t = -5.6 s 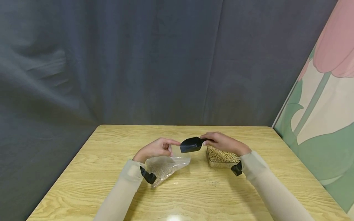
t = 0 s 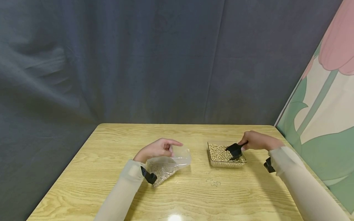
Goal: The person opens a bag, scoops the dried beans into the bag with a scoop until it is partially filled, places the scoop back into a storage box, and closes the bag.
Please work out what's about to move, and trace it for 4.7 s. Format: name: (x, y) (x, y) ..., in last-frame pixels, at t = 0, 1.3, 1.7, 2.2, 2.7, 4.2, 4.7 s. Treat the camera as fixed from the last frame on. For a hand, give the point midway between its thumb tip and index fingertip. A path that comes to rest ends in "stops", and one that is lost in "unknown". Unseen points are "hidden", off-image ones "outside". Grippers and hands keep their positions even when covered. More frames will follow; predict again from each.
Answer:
black plastic scoop: (235, 150) (233, 151) (231, 151) (228, 150) stops
right hand: (242, 148) (240, 148) (238, 150) (235, 149) stops

